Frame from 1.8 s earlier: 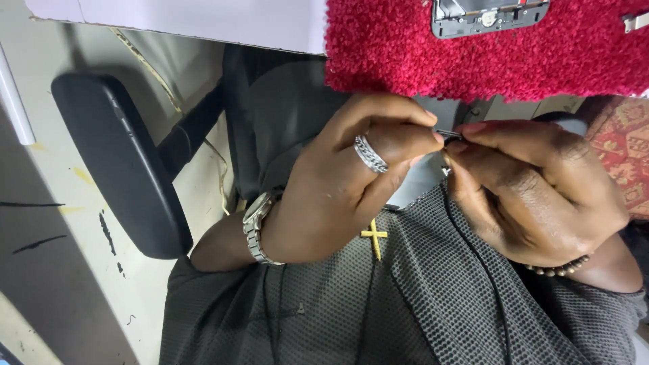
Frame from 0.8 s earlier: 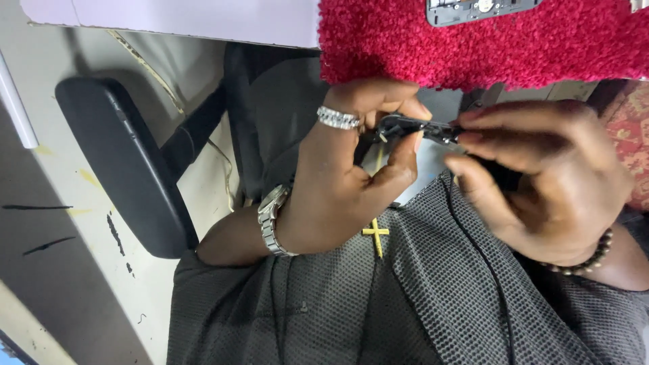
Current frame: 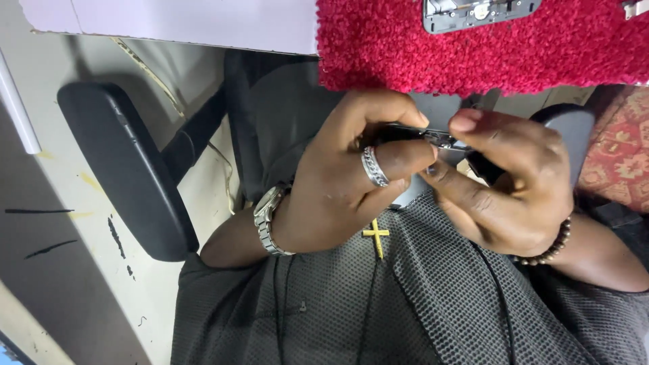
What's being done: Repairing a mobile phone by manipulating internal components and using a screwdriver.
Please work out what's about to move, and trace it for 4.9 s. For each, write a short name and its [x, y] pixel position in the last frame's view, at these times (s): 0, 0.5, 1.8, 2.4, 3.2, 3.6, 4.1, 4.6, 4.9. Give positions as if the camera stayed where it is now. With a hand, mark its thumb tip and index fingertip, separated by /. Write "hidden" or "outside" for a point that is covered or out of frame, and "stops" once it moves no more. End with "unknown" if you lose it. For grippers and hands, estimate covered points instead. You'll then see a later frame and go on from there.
black phone screen assembly: [424, 137] [425, 148] [436, 187] [444, 190] [435, 184] [425, 178] [423, 176] [427, 178] [428, 181]
left hand: [406, 156]/[429, 156] [423, 167]/[421, 129] [432, 212]/[437, 180] [431, 224]/[436, 177] [425, 212]/[436, 177] [415, 202]/[417, 161] [409, 183]/[398, 165] [413, 190]/[402, 172] [411, 187]/[404, 175]
right hand: [435, 185]/[432, 164] [462, 165]/[503, 140] [447, 196]/[462, 171] [452, 189]/[464, 176] [471, 186]/[481, 167] [442, 188]/[466, 178] [433, 191]/[453, 185] [432, 197]/[445, 191] [436, 196]/[446, 195]

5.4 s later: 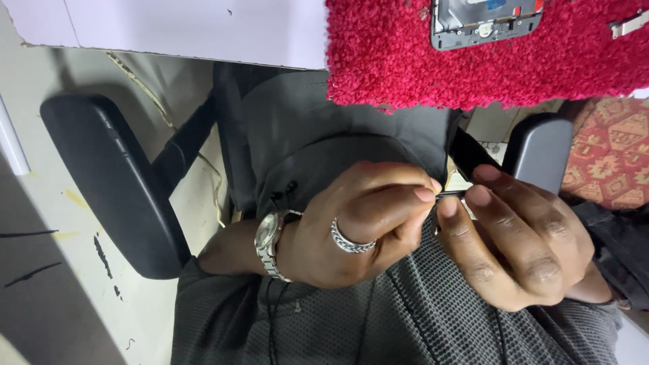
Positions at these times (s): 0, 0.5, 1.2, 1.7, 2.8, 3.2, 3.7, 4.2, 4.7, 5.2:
black phone screen assembly: [440, 196] [438, 189] [428, 177] [434, 176] [432, 187] [436, 195] [425, 197] [425, 180] [421, 159] [446, 173]
left hand: [423, 204]/[421, 192] [418, 202]/[421, 191] [418, 184]/[410, 165] [425, 181]/[419, 166] [420, 193]/[413, 180] [420, 202]/[420, 212] [413, 206]/[408, 194] [409, 185]/[408, 166] [406, 165]/[399, 139] [437, 183]/[440, 159]
right hand: [453, 194]/[452, 203] [442, 201]/[438, 201] [440, 184]/[450, 165] [450, 180]/[459, 176] [441, 196]/[451, 179] [442, 196]/[449, 189] [436, 202]/[444, 184] [462, 199]/[453, 162] [509, 158]/[519, 140] [466, 188]/[480, 178]

